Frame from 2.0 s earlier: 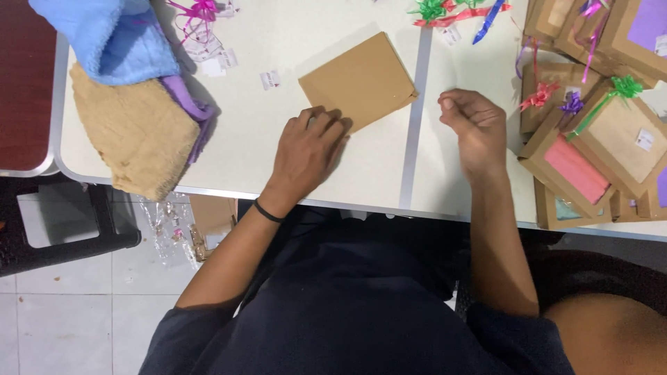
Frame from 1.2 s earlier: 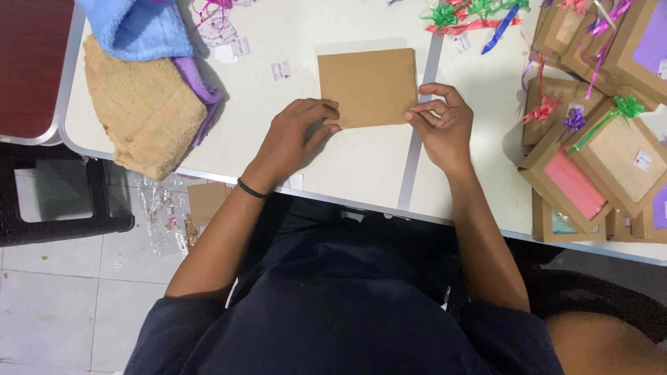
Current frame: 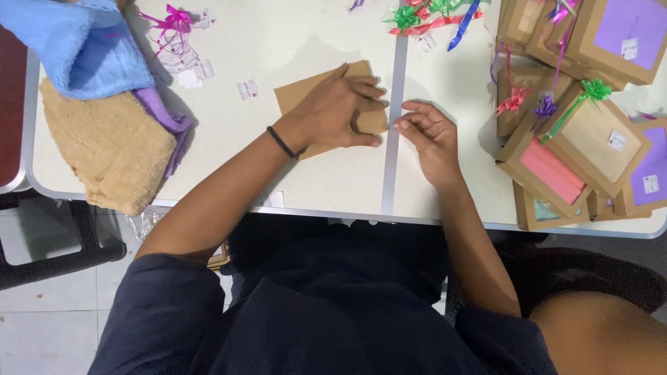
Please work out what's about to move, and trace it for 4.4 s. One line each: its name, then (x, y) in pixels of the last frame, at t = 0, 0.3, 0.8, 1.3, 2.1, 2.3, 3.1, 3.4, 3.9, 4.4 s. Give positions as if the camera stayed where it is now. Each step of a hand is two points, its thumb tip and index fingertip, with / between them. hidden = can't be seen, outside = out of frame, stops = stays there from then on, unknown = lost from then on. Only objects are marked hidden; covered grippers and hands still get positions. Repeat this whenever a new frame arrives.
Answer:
left hand: (379, 147)/(386, 107) (385, 136)/(389, 115) (383, 131)/(387, 128) (384, 138)/(383, 128) (380, 140)/(381, 128) (380, 138)/(381, 123) (366, 131)/(378, 125) (363, 129)/(373, 123) (359, 127)/(375, 116) (360, 133)/(369, 133)
right hand: (400, 124)/(402, 106) (404, 119)/(403, 113) (411, 115)/(408, 111) (409, 119)/(405, 108) (399, 130)/(409, 103) (399, 128)/(406, 109) (383, 135)/(394, 121) (383, 129)/(387, 127) (376, 135)/(395, 113) (374, 135)/(393, 116)

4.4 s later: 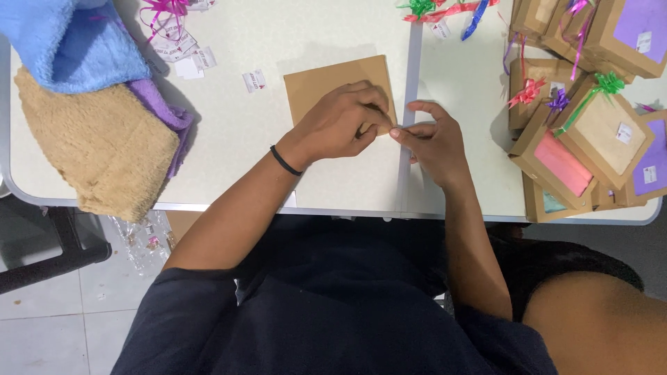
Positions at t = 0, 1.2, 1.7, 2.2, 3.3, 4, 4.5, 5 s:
brown cardboard window box with pink cloth: (340, 103) (345, 103) (345, 103) (345, 103) (345, 103) (345, 103) (346, 103) (353, 126)
left hand: (377, 129)/(386, 129) outside unknown
right hand: (391, 131)/(408, 110) (403, 136)/(417, 121) (408, 135)/(414, 129) (409, 136)/(414, 132) (424, 128)/(429, 121) (372, 187)/(373, 187) (437, 163)/(441, 159) (404, 189)/(404, 182)

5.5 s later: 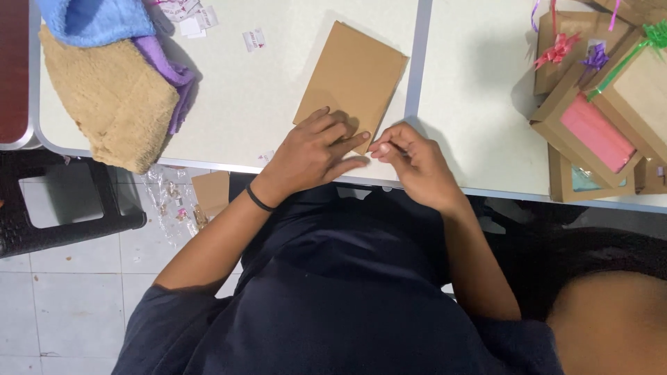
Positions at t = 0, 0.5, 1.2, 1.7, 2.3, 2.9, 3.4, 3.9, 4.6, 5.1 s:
brown cardboard window box with pink cloth: (351, 87) (353, 85) (352, 82) (353, 84) (352, 84) (353, 81) (345, 87) (346, 88) (356, 104) (419, 107)
left hand: (368, 161)/(366, 138) (369, 147)/(368, 146) (354, 147)/(354, 147) (354, 148)/(352, 144) (354, 150)/(346, 150) (360, 155)/(350, 143) (322, 150)/(322, 143) (350, 137)/(361, 101) (375, 167)/(418, 61) (374, 204)/(337, 67)
right hand: (382, 145)/(378, 143) (389, 140)/(386, 137) (373, 151)/(384, 123) (364, 150)/(377, 123) (363, 157)/(374, 130) (362, 144)/(382, 121) (394, 112)/(389, 92) (389, 120)/(380, 111) (405, 146)/(399, 145) (447, 134)/(453, 105)

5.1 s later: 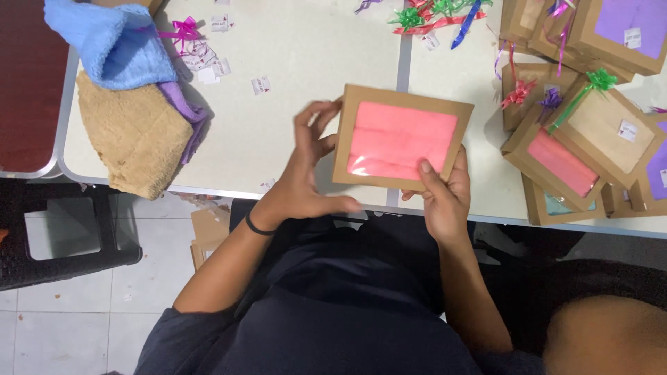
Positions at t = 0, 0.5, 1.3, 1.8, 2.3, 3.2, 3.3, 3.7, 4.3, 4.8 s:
brown cardboard window box with pink cloth: (402, 140) (369, 155) (404, 126) (392, 115) (392, 115) (392, 115) (390, 110) (377, 105) (369, 112) (364, 143)
small white printed label: (261, 84) (261, 84) (275, 105) (286, 120) (386, 191) (431, 190) (430, 190) (426, 190) (434, 187) (432, 183)
left hand: (363, 218)/(331, 105) (303, 134)/(317, 106) (266, 94)/(261, 72) (295, 128)/(298, 110) (392, 218)/(394, 174) (382, 166)/(413, 168) (376, 156)/(410, 156) (358, 137)/(384, 124) (362, 160)/(365, 151) (380, 187)/(395, 171)
right hand: (427, 161)/(431, 138) (412, 165)/(433, 132) (425, 144)/(466, 122) (429, 129)/(473, 99) (395, 189)/(393, 186) (439, 187)/(438, 185) (438, 187)/(436, 185) (433, 188)/(432, 184) (435, 188)/(438, 184) (433, 187)/(441, 171)

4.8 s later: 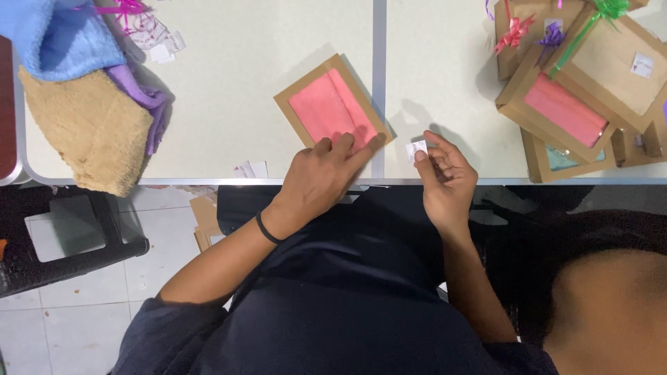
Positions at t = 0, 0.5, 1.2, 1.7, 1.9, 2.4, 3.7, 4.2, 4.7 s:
brown cardboard window box with pink cloth: (333, 112) (318, 86) (309, 95) (327, 122) (332, 125) (338, 130) (350, 134) (345, 134) (354, 142)
small white printed label: (417, 150) (418, 152) (389, 145) (398, 139) hidden hidden hidden hidden hidden
left hand: (357, 161)/(372, 142) (309, 121)/(349, 110) (356, 146)/(362, 125) (383, 209)/(406, 140) (316, 184)/(325, 69) (323, 179)/(334, 79) (361, 166)/(329, 93) (356, 174)/(323, 94) (358, 182)/(334, 99)
right hand: (419, 154)/(427, 135) (420, 156)/(426, 140) (391, 150)/(399, 134) (390, 146)/(393, 133) (388, 146)/(390, 131) (389, 148)/(392, 139) (382, 149)/(405, 136) (426, 142)/(414, 136) (417, 134)/(412, 129)

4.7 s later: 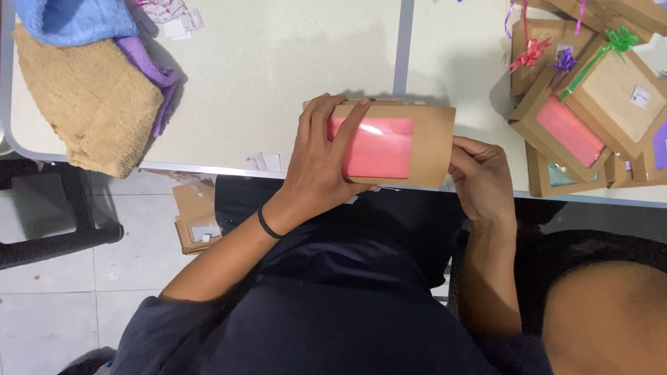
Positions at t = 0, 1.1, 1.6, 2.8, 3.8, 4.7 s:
brown cardboard window box with pink cloth: (376, 144) (370, 137) (373, 138) (371, 140) (373, 139) (374, 126)
small white printed label: hidden (389, 154) (399, 155) (396, 152) (391, 156) (388, 139)
left hand: (376, 183)/(369, 99) (359, 183)/(368, 96) (359, 191)/(370, 106) (374, 191)/(371, 106) (373, 189)/(371, 106) (376, 176)/(375, 92)
right hand: (438, 141)/(431, 137) (403, 150)/(399, 142) (402, 151)/(410, 130) (389, 158)/(400, 127) (396, 150)/(411, 126) (393, 140)/(399, 114)

